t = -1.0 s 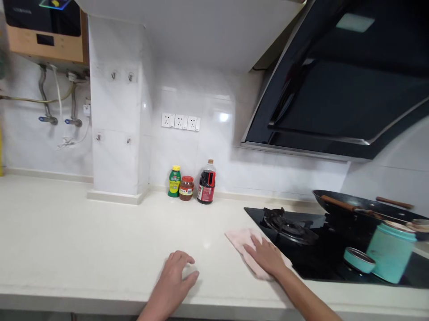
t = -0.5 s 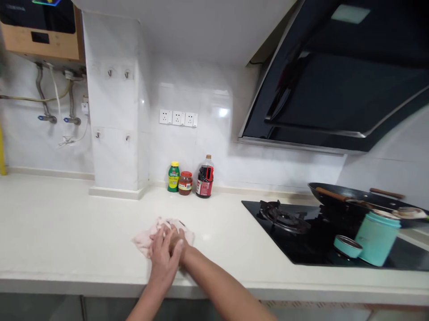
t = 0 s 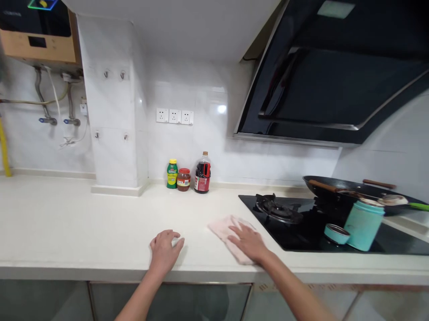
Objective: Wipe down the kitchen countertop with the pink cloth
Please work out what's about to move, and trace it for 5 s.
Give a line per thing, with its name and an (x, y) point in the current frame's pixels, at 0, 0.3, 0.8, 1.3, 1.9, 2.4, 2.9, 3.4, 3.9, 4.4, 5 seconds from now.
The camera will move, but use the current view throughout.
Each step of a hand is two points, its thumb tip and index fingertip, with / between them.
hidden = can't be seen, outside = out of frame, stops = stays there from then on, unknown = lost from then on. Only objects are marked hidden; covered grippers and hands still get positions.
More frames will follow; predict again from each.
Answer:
pink cloth: (235, 238) (260, 247) (188, 256) (233, 257) (295, 239) (270, 233) (273, 262) (313, 242) (246, 259) (231, 257) (213, 253)
left hand: (179, 240)/(180, 237) (182, 239)/(183, 238) (177, 233)/(179, 233) (186, 241)/(186, 242) (189, 246)/(187, 244) (190, 246)/(188, 243) (188, 245)/(186, 242) (189, 245)/(187, 242) (189, 246)/(187, 242) (189, 246)/(187, 242) (189, 242)/(187, 238)
right hand: (229, 238)/(229, 229) (253, 246)/(255, 237) (174, 258)/(178, 237) (247, 262)/(240, 253) (310, 237)/(306, 235) (255, 234)/(261, 224) (279, 271)/(280, 267) (309, 237)/(312, 234) (250, 268)/(248, 256) unknown

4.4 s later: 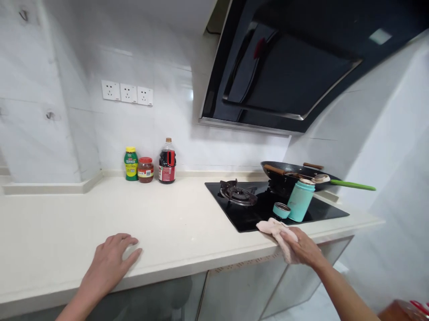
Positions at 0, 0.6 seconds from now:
pink cloth: (184, 252) (165, 252)

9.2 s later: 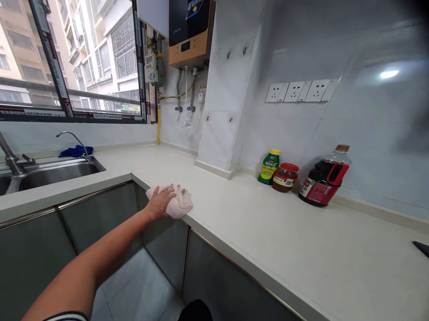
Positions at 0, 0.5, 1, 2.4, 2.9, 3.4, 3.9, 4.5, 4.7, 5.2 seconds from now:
pink cloth: (172, 201) (210, 228) outside (287, 275) outside (314, 299) (269, 269) outside outside (363, 267)
left hand: (171, 215)/(178, 197) (210, 246)/(212, 222) outside (225, 205)/(222, 207) (228, 211)/(225, 209) (232, 214)/(227, 211) (228, 213)/(224, 211) stops

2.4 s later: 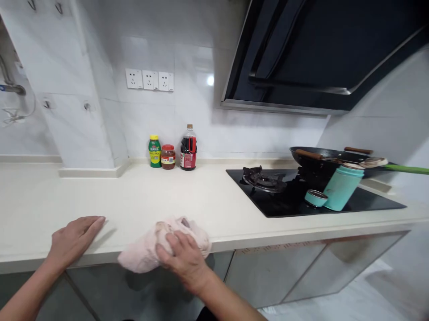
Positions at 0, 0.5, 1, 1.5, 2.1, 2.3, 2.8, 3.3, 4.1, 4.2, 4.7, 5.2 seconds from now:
pink cloth: (164, 245) (273, 232) (187, 245) (154, 250) (230, 209) (234, 219) (207, 202) (151, 235) (185, 223) (178, 228) (189, 230) (232, 205)
left hand: (101, 219)/(104, 221) (107, 223)/(108, 221) (110, 224)/(109, 222) (105, 226)/(105, 226) (106, 228)/(105, 226) (106, 228)/(105, 226) (106, 227)/(105, 224) (103, 228)/(104, 225) (106, 229)/(104, 225) (105, 230)/(104, 226) (194, 234)/(191, 217) (246, 212)/(235, 196)
right hand: (164, 254)/(158, 248) (271, 246)/(270, 232) (183, 256)/(179, 238) (162, 257)/(149, 242) (231, 210)/(235, 199) (229, 219)/(226, 211) (191, 200)/(199, 193) (147, 245)/(145, 231) (171, 233)/(174, 218) (176, 229)/(174, 218) (242, 217)/(241, 212) (250, 212)/(248, 209)

